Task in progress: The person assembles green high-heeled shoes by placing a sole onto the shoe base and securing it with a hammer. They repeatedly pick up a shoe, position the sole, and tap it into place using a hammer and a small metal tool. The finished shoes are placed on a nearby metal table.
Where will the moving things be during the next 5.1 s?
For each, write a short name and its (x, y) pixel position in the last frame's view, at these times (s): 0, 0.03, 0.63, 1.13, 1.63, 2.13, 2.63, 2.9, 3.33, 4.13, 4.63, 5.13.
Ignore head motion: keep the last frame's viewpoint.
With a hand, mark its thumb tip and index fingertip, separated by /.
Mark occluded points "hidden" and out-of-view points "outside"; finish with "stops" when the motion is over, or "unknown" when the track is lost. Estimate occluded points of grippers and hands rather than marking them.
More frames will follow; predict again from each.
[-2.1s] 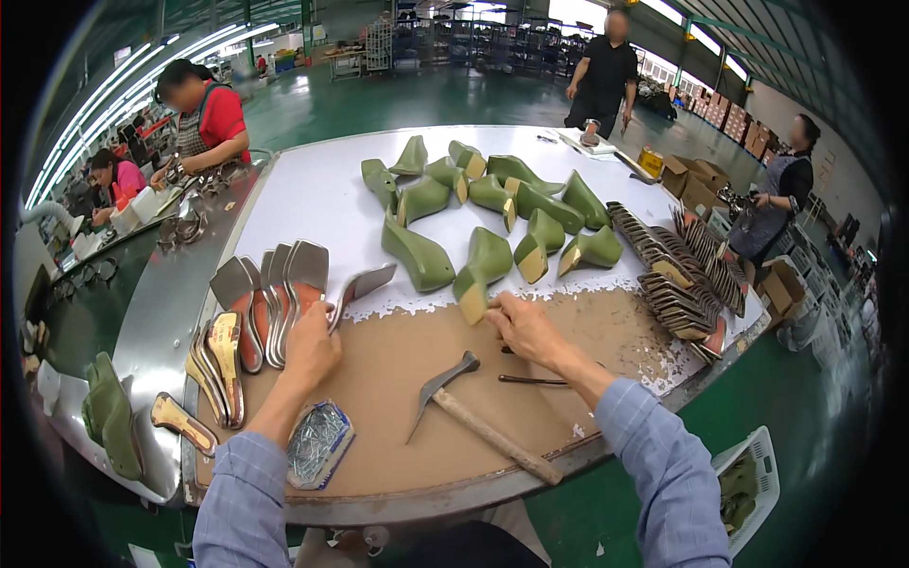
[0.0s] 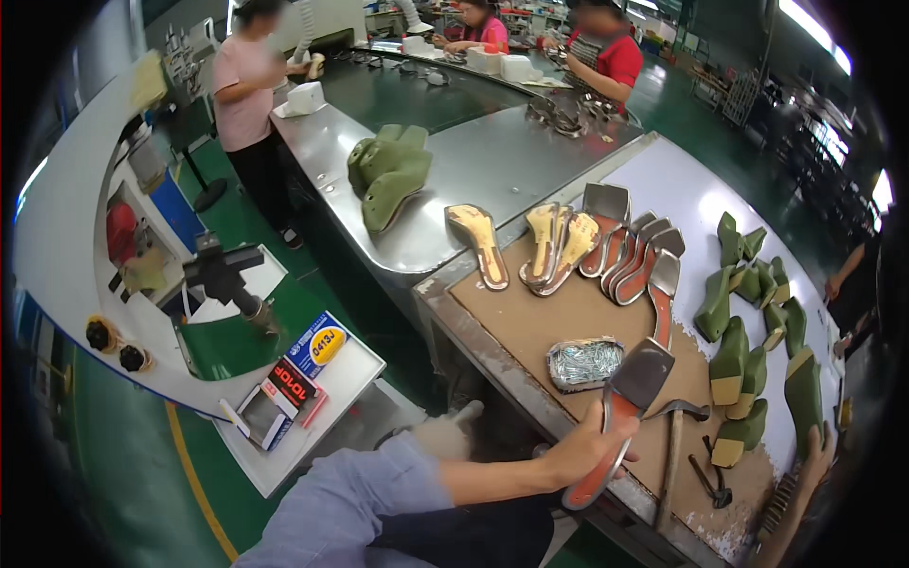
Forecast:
wooden-handled hammer: (675, 443) (675, 443) (675, 443) (675, 443) (675, 443) (675, 443) (684, 443) (694, 477) (628, 492) (679, 510) (785, 508) (679, 510)
orange and yellow insole: (621, 419) (622, 424) (544, 368) (519, 404) (526, 415) (534, 423) (539, 419) (536, 420) (534, 416) (533, 425) stops
green shoe last: (804, 398) (807, 395) (560, 413) (512, 435) (529, 445) (542, 453) (553, 457) (548, 455) (543, 453) (543, 457) stops
left hand: (627, 416)/(622, 397) (633, 415)/(628, 399) (572, 383)/(620, 384) (495, 352)/(500, 326) (578, 355)/(574, 349) (599, 379)/(608, 372) (570, 449)/(572, 442) (568, 444)/(568, 439) (568, 454)/(567, 440) (526, 457)/(558, 427) stops
right hand: (816, 431)/(825, 421) (813, 438)/(826, 426) (580, 489)/(597, 444) (545, 463)/(570, 440) (527, 455)/(546, 431) (532, 459)/(553, 437) (675, 494)/(692, 465) (653, 532)/(680, 507) (614, 550)/(642, 528) outside/(671, 549) outside/(737, 544) (617, 561)/(652, 541)

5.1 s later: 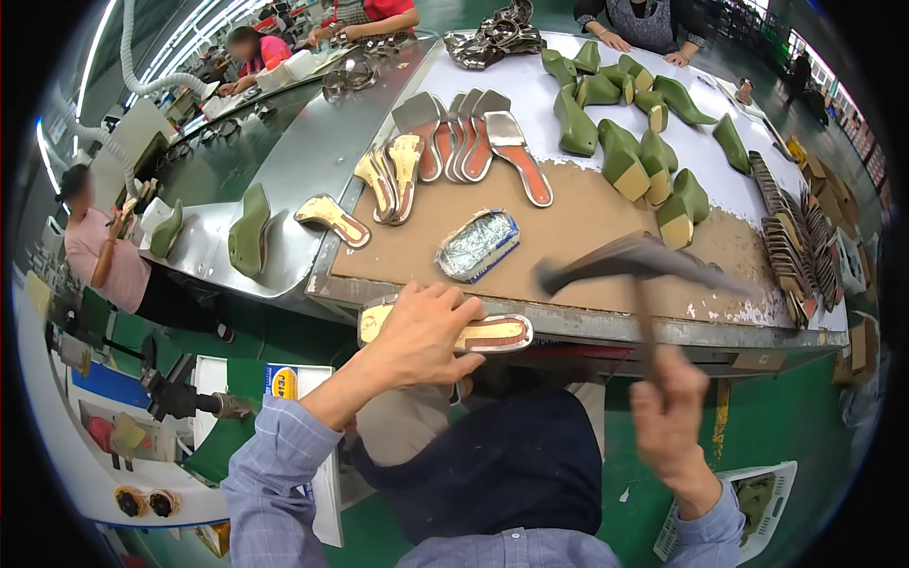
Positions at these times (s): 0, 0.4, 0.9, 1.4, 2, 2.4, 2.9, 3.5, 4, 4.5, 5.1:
wooden-handled hammer: (643, 305) (622, 288) (638, 286) (461, 237) (506, 161) (616, 242) stops
orange and yellow insole: (443, 328) (427, 327) (427, 327) (427, 327) (427, 327) (416, 328) (255, 155) hidden hidden hidden hidden
green shoe last: (447, 351) (419, 324) (419, 324) (419, 324) (419, 324) (444, 353) (256, 215) (267, 239) (217, 232) (222, 226) (222, 226)
green shoe last with insole: (249, 231) (249, 231) (222, 250) (296, 196) (262, 200) (235, 236) (204, 242) (204, 242) (215, 192) hidden hidden
orange and yellow insole: (332, 220) (332, 220) (332, 220) (332, 220) (332, 220) (332, 220) (332, 220) (332, 220) (332, 220) (296, 242) (415, 274)
left hand: (474, 357)/(473, 317) (420, 272)/(412, 240) (251, 240)/(237, 234) (310, 171)/(345, 174) (292, 198)/(278, 190) (250, 255)/(226, 226) (314, 258)/(314, 214) (267, 249)/(245, 253) (262, 220)/(237, 218) (297, 249)/(305, 237) (408, 262)/(411, 251)
right hand: (628, 391)/(642, 350) (637, 353)/(640, 320) (648, 341)/(657, 312) (481, 303)/(489, 267) (544, 249)/(541, 202) (523, 351)/(524, 299) (316, 256)/(321, 192) (564, 281)/(562, 259) (602, 305)/(611, 282) (588, 156)/(606, 151) (561, 135)/(579, 123)

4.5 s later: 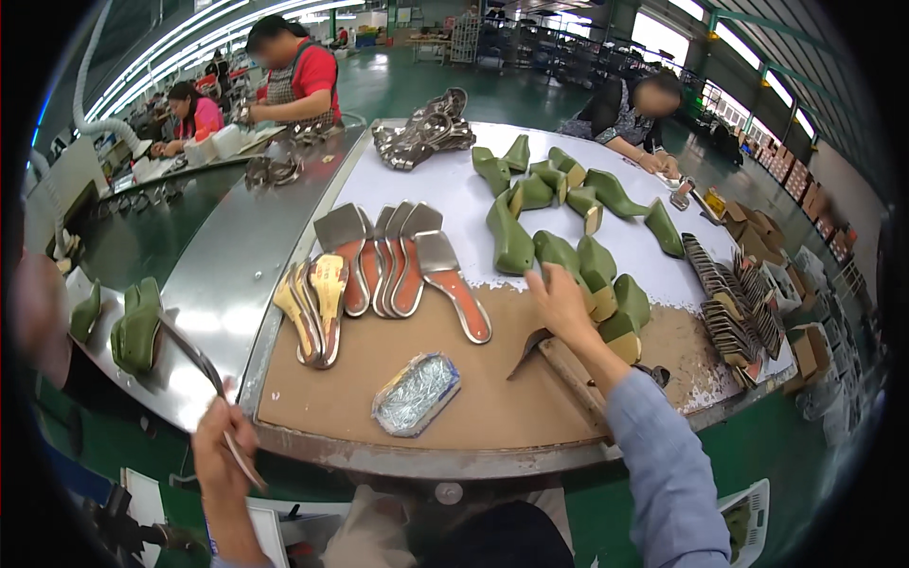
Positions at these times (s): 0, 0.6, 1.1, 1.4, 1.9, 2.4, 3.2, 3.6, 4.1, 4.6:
wooden-handled hammer: (565, 372) (565, 372) (565, 372) (565, 372) (565, 372) (565, 372) (569, 388) (567, 412) (563, 435) (561, 478)
orange and yellow insole: (216, 390) (359, 440) (361, 328) (413, 463) (386, 490) (392, 492) (402, 505) (405, 508) (398, 503) (396, 500)
green shoe last: (510, 236) (492, 235) (414, 417) (422, 486) (397, 510) (400, 508) (401, 517) (403, 520) (398, 516) (397, 513)
left hand: (218, 403)/(224, 381) (348, 435)/(347, 414) (362, 371)/(419, 362) (319, 464)/(340, 382) (392, 401)/(397, 386) (414, 384)/(410, 376) (437, 474)/(431, 469) (454, 477)/(447, 472) (453, 483)/(446, 475) (453, 499)/(439, 463)
right hand: (525, 280)/(543, 268) (493, 253)/(510, 235) (519, 494)/(503, 406) (464, 505)/(469, 446) (447, 507)/(441, 478) (444, 508)/(438, 479) (590, 425)/(584, 396) (587, 458)/(584, 426) (581, 481)/(582, 447) (581, 520)/(587, 483)

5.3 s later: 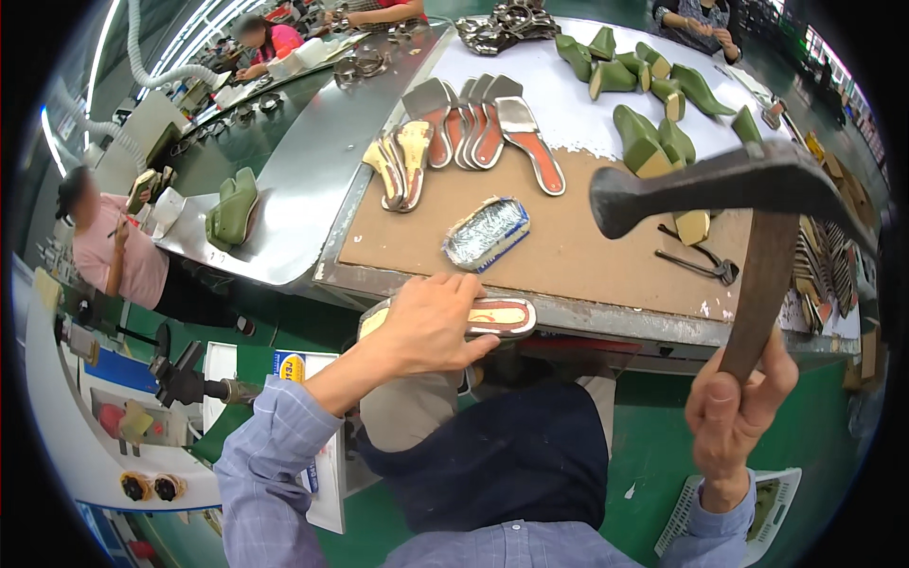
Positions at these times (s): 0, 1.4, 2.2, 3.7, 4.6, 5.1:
wooden-handled hammer: (767, 256) (590, 280) (590, 280) (658, 292) (801, 240) (567, 318)
black metal pincers: (706, 263) (699, 305) (564, 260) (671, 228) stops
left hand: (490, 341)/(473, 297) (484, 232)/(478, 227) (490, 282)/(487, 270) (487, 341)/(479, 294) (495, 337)/(472, 296) (491, 342)/(468, 299)
right hand: (681, 392)/(708, 337) (727, 291)/(685, 277) (567, 223)/(567, 211) (649, 372)/(667, 322) (704, 365)/(733, 315) (592, 375)/(593, 333)

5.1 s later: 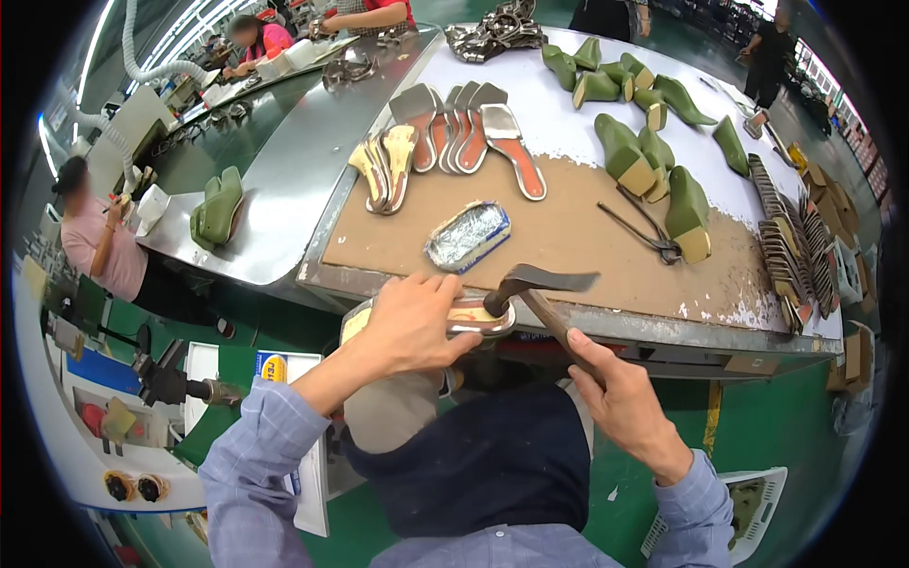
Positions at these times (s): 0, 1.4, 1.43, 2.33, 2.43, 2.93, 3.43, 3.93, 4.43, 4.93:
wooden-handled hammer: (547, 315) (626, 287) stops
green shoe last: (432, 342) (296, 205) stops
orange and yellow insole: (513, 151) (758, 340) (758, 352) (764, 264) (765, 251) (772, 254) (695, 155) (448, 209) (422, 330) (415, 325)
green shoe last: (623, 153) (615, 139) (623, 146) (532, 102) stops
green shoe last: (655, 159) (655, 159) (655, 159) (666, 156) (655, 178) stops
green shoe last: (596, 87) (596, 87) (596, 87) (596, 87) (596, 87) (585, 94) (584, 158) (472, 262) (420, 307) (416, 302)
left hand: (472, 341)/(449, 299) (642, 157)/(597, 126) (634, 157)/(596, 124) (640, 170)/(642, 145) (627, 145)/(624, 128) (559, 94)/(549, 93) (537, 62)/(542, 53) (256, 149)/(264, 128) (473, 244)/(471, 236) (469, 229)/(468, 220)
right hand: (572, 372)/(572, 331) (737, 393)/(729, 371) (735, 400)/(728, 379) (740, 302)/(746, 294) (745, 291)/(749, 286) (753, 292)/(753, 288) (683, 232)/(677, 212) (489, 310)/(499, 237) (474, 343)/(457, 300) (472, 342)/(456, 301)

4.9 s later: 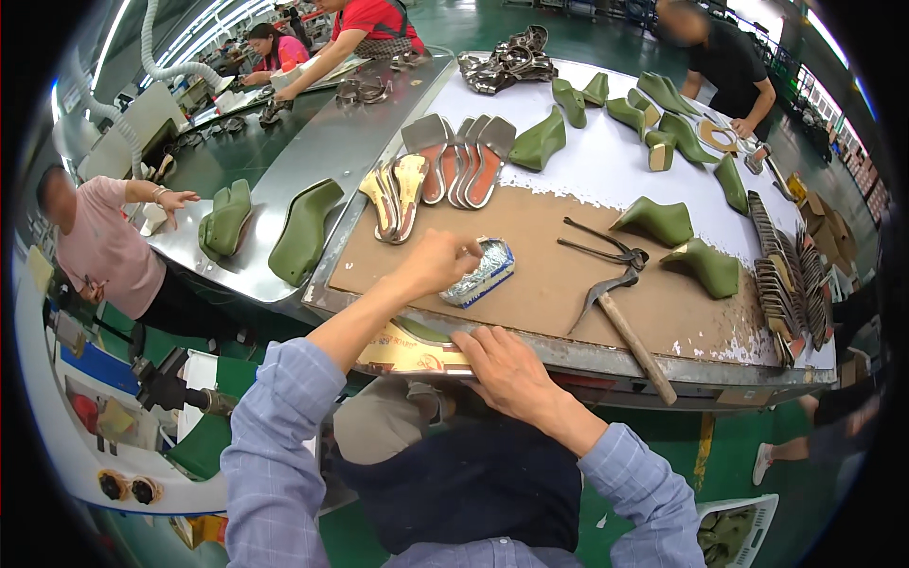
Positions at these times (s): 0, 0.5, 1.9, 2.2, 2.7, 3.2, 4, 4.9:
wooden-handled hammer: (622, 329) (619, 318) (584, 350) (650, 348) (597, 363) (584, 336) (583, 325) (583, 325)
black metal pincers: (612, 248) (612, 248) (612, 248) (612, 248) (612, 248) (612, 248) (616, 250) (502, 302)
orange and yellow insole: (419, 355) (428, 349) (439, 353) (451, 354) (441, 351) (429, 354) stops
green shoe last: (422, 334) (435, 373) (441, 372) (440, 373) (439, 372) (432, 371) (447, 372) (447, 372)
left hand: (475, 265)/(474, 256) (481, 342)/(474, 333) (490, 365)/(482, 333) (463, 382)/(469, 338) (467, 382)/(474, 342) (468, 378)/(471, 339) (473, 275)/(469, 271) (459, 308)/(459, 298)
right hand: (473, 374)/(460, 335) (615, 344)/(622, 307) (597, 411)/(604, 369) (629, 416)/(649, 372) (604, 426)/(621, 379) (602, 399)/(611, 357) (625, 260)/(632, 252) (499, 314)/(497, 277)

